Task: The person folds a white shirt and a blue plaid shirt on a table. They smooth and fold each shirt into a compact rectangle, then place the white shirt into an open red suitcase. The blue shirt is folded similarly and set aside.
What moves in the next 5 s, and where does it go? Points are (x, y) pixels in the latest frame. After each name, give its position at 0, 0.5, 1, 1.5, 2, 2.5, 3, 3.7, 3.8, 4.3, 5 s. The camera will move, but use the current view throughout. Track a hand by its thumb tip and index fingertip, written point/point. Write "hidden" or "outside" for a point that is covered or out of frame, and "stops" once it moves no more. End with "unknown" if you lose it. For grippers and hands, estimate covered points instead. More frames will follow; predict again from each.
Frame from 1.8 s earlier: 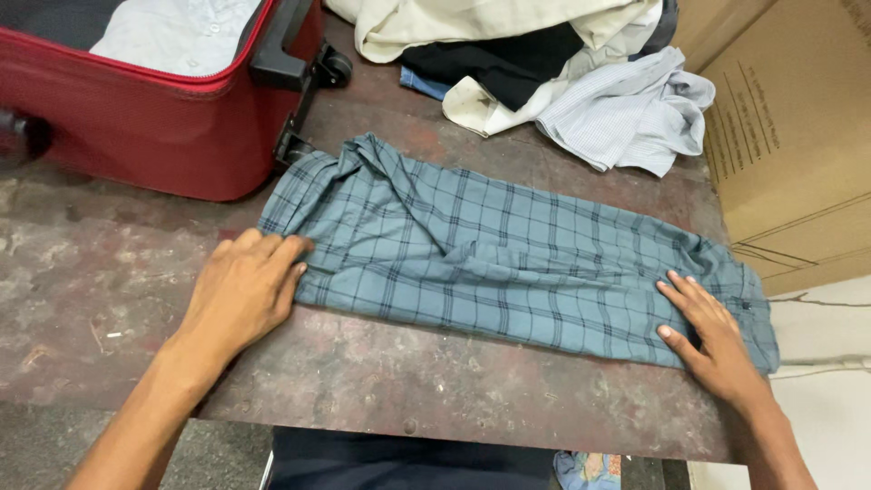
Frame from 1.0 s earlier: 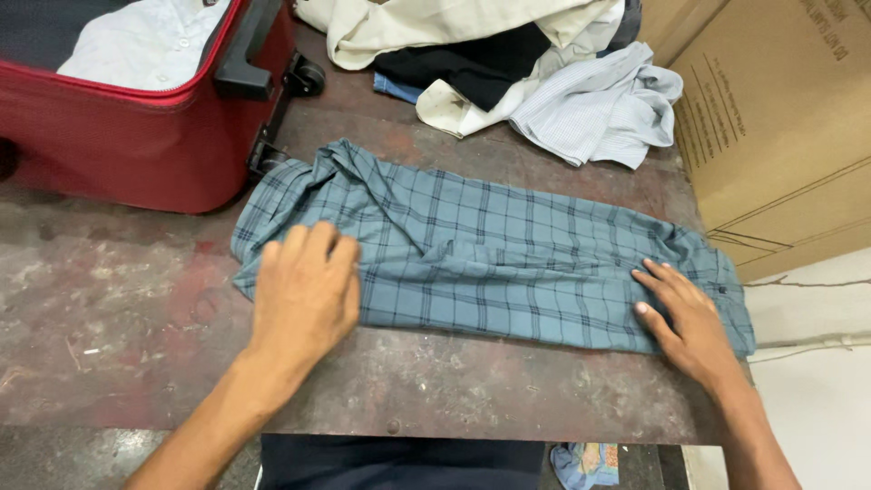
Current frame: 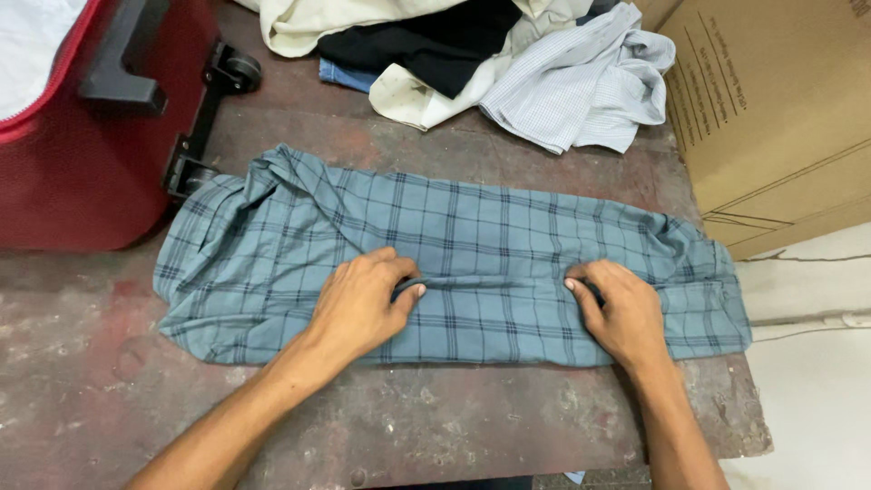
blue plaid shirt: (456, 269) (449, 267) (433, 271) (423, 267) (426, 271) (466, 277) (466, 277) (466, 277) (466, 277) (447, 279) (452, 276)
left hand: (420, 288)/(413, 278) (457, 318)/(471, 274) (439, 334)/(456, 277) (429, 336)/(442, 279) (428, 336)/(440, 279) (434, 338)/(445, 275) (436, 288)/(436, 229) (436, 287)/(435, 227) unknown
right hand: (569, 282)/(574, 277) (540, 294)/(539, 253) (494, 304)/(493, 252) (641, 207)/(657, 214) (703, 206)/(717, 202) (583, 257)/(592, 213) (624, 253)/(626, 213) (564, 262)/(564, 217) (606, 250)/(611, 209) (684, 247)/(721, 239) (683, 250)/(714, 249)

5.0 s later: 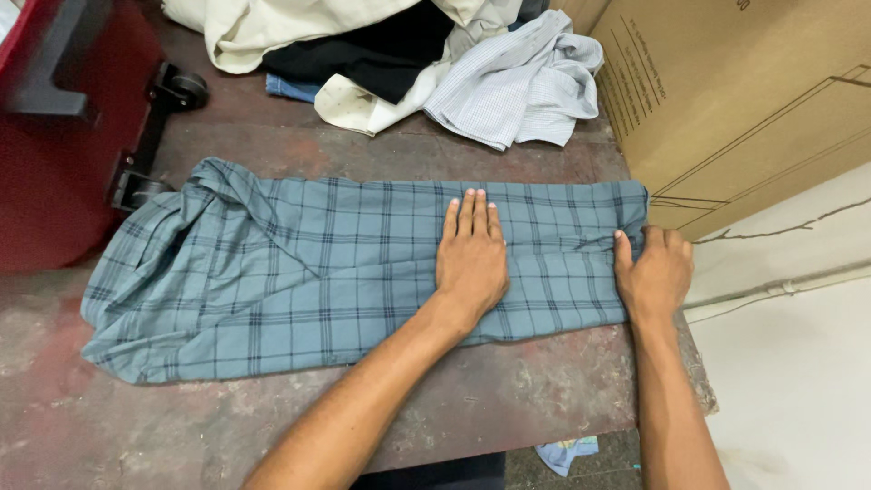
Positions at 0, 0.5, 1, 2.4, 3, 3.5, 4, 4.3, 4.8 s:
blue plaid shirt: (374, 269) (381, 270) (249, 317) (271, 303) (278, 314) (286, 309) (360, 300) (257, 411) (308, 322)
left hand: (499, 245)/(492, 202) (500, 241)/(489, 201) (512, 288)/(518, 253) (453, 255)/(458, 213) (437, 259)/(418, 212) (403, 241)/(394, 210) (384, 222)/(380, 231) (347, 199)/(355, 210) (337, 184)/(369, 202)
right hand: (618, 235)/(645, 231) (643, 216)/(674, 214) (552, 181)/(559, 143) (443, 308)/(440, 274) (522, 241)/(540, 253) (523, 238)/(533, 247) (592, 236)/(605, 237) (672, 190)/(710, 187) (398, 223)/(420, 191)

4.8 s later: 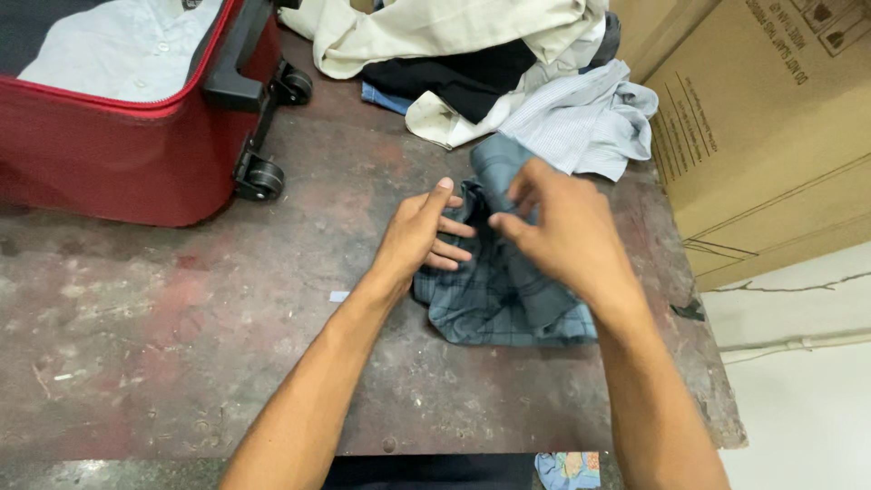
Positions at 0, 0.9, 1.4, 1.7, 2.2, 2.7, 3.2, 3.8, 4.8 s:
blue plaid shirt: (506, 265) (509, 264) (503, 261) (515, 259) (561, 228) (519, 214) (517, 286) (499, 289) (502, 283)
left hand: (444, 183)/(458, 205) (496, 250)/(490, 207) (497, 275)/(480, 216) (497, 271)/(480, 213) (484, 236)/(468, 190) (375, 162)/(390, 165) (518, 287)/(505, 243) (465, 226)/(456, 218) (467, 215)/(455, 218)
right hand: (502, 220)/(524, 197) (484, 272)/(485, 222) (513, 254)/(526, 217) (581, 255)/(583, 267) (615, 207)/(629, 197) (516, 285)/(502, 263) (524, 386)/(515, 353) (551, 266)/(580, 236) (581, 267)/(581, 271)

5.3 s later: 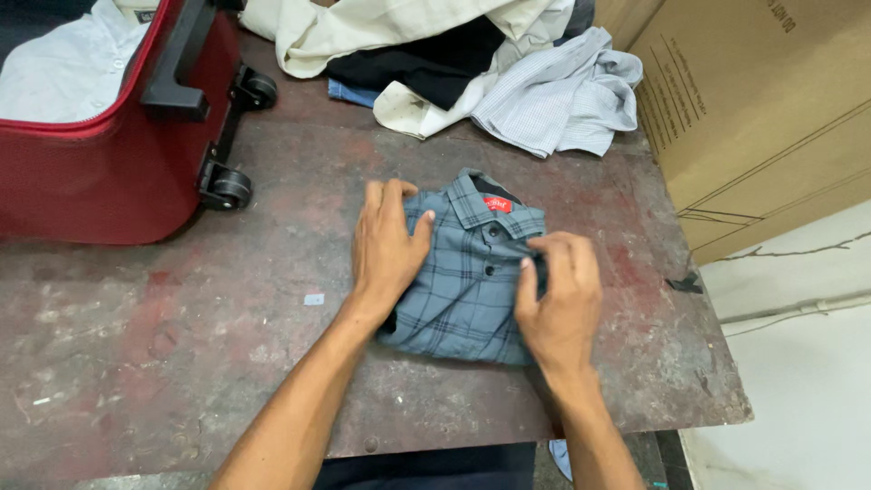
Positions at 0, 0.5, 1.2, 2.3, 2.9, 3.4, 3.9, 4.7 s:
blue plaid shirt: (463, 275) (463, 265) (471, 271) (459, 278) (449, 225) (444, 199) (441, 200) (468, 165)
left hand: (429, 214)/(412, 189) (473, 265)/(466, 216) (427, 231)/(426, 191) (402, 199)/(399, 190) (396, 184)/(393, 177) (389, 184)/(382, 175) (396, 174)/(383, 164) (412, 102)/(410, 67)
right hand: (523, 267)/(531, 243) (465, 287)/(474, 228) (526, 225)/(529, 203) (527, 232)/(538, 215) (497, 194)/(513, 178) (498, 169)/(508, 156) (498, 172)/(502, 161) (564, 144)/(586, 93)

